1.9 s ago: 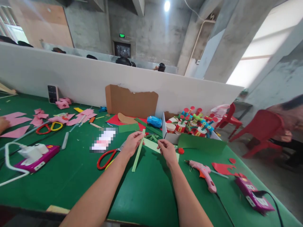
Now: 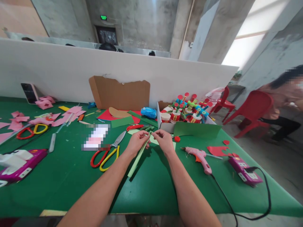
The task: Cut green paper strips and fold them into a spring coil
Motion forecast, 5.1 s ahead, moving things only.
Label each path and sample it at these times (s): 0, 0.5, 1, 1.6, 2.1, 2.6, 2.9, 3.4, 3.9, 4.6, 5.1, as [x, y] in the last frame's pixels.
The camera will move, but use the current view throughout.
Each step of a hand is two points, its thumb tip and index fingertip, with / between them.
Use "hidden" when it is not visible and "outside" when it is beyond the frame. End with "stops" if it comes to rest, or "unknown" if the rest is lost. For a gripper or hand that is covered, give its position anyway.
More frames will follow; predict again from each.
light and dark green paper strips: [142, 150] [141, 151] [141, 151] [142, 151] [145, 151] [143, 149] [143, 149] [145, 149] [149, 150] [151, 150] [154, 149]
left hand: [153, 134]/[150, 135] [153, 135]/[150, 135] [154, 135]/[150, 136] [152, 136]/[150, 135] [148, 134]/[146, 135] [143, 130]/[140, 131] [143, 129]/[141, 130] [142, 128]/[141, 129] [149, 133]/[146, 134] [150, 134]/[147, 135] [149, 137]/[151, 134]
right hand: [152, 132]/[153, 136] [152, 132]/[154, 136] [152, 133]/[152, 134] [152, 133]/[152, 135] [151, 131]/[155, 126] [144, 137]/[146, 142] [145, 136]/[148, 140] [154, 132]/[155, 128] [146, 137]/[149, 135] [148, 135]/[149, 137] [153, 132]/[157, 136]

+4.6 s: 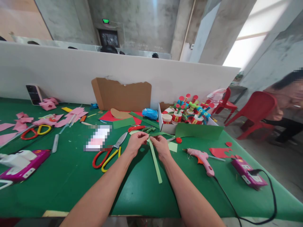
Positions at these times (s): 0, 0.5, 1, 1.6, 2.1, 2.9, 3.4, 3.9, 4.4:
light and dark green paper strips: [153, 151] [156, 151] [160, 148] [147, 127] [146, 127] [145, 129] [142, 130] stops
left hand: [151, 136]/[149, 136] [150, 138]/[153, 135] [152, 139]/[155, 141] [151, 136]/[149, 137] stops
right hand: [149, 136]/[150, 138] [155, 134]/[158, 137] [155, 133]/[158, 138] [153, 136]/[152, 138] [151, 137]/[151, 139] [147, 138]/[151, 141] stops

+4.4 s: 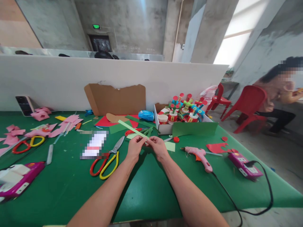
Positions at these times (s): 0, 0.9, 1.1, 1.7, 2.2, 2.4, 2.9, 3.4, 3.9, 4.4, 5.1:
light and dark green paper strips: [139, 133] [138, 133] [138, 133] [140, 132] [157, 146] [159, 155] [158, 156] [157, 156] [158, 156] [158, 156] [159, 137]
left hand: [148, 137]/[146, 139] [148, 137]/[145, 141] [148, 138]/[146, 140] [149, 139]/[145, 143] [150, 142]/[152, 142] [147, 139]/[149, 137] [148, 139]/[146, 141] [148, 140]/[146, 142] [148, 142]/[146, 142] [148, 140]/[146, 140] [148, 137]/[146, 138]

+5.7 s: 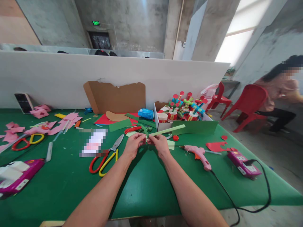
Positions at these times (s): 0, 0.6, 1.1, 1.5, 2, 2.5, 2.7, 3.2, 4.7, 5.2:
light and dark green paper strips: [158, 133] [156, 132] [156, 132] [156, 132] [136, 140] [137, 137] [135, 136] [136, 135] [141, 129] [144, 129]

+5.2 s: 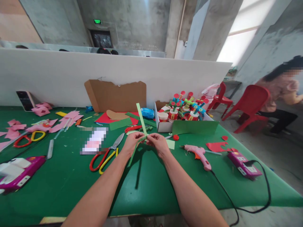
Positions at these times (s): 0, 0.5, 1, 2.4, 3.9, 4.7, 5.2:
light and dark green paper strips: [144, 129] [150, 128] [151, 129] [150, 129] [154, 133] [153, 135] [142, 139]

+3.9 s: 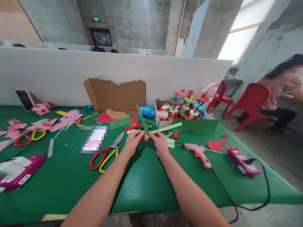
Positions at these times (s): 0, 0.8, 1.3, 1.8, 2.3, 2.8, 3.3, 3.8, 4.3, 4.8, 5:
light and dark green paper strips: [154, 132] [153, 134] [142, 137] [142, 136] [140, 135] [140, 130] [139, 126] [140, 127] [138, 125] [131, 125] [135, 126]
left hand: [147, 132]/[146, 135] [148, 133]/[145, 135] [148, 135]/[146, 135] [149, 135]/[148, 135] [147, 134]/[146, 136] [139, 127]/[138, 131] [147, 133]/[145, 135] [149, 135]/[146, 137] [145, 133]/[141, 136] [137, 127]/[134, 130] [141, 129]/[139, 132]
right hand: [148, 131]/[149, 134] [147, 133]/[148, 134] [147, 133]/[147, 134] [148, 132]/[149, 133] [147, 133]/[147, 134] [152, 129]/[152, 132] [145, 133]/[149, 136] [147, 133]/[147, 133] [160, 124]/[158, 129] [167, 123]/[163, 126] [153, 127]/[150, 133]

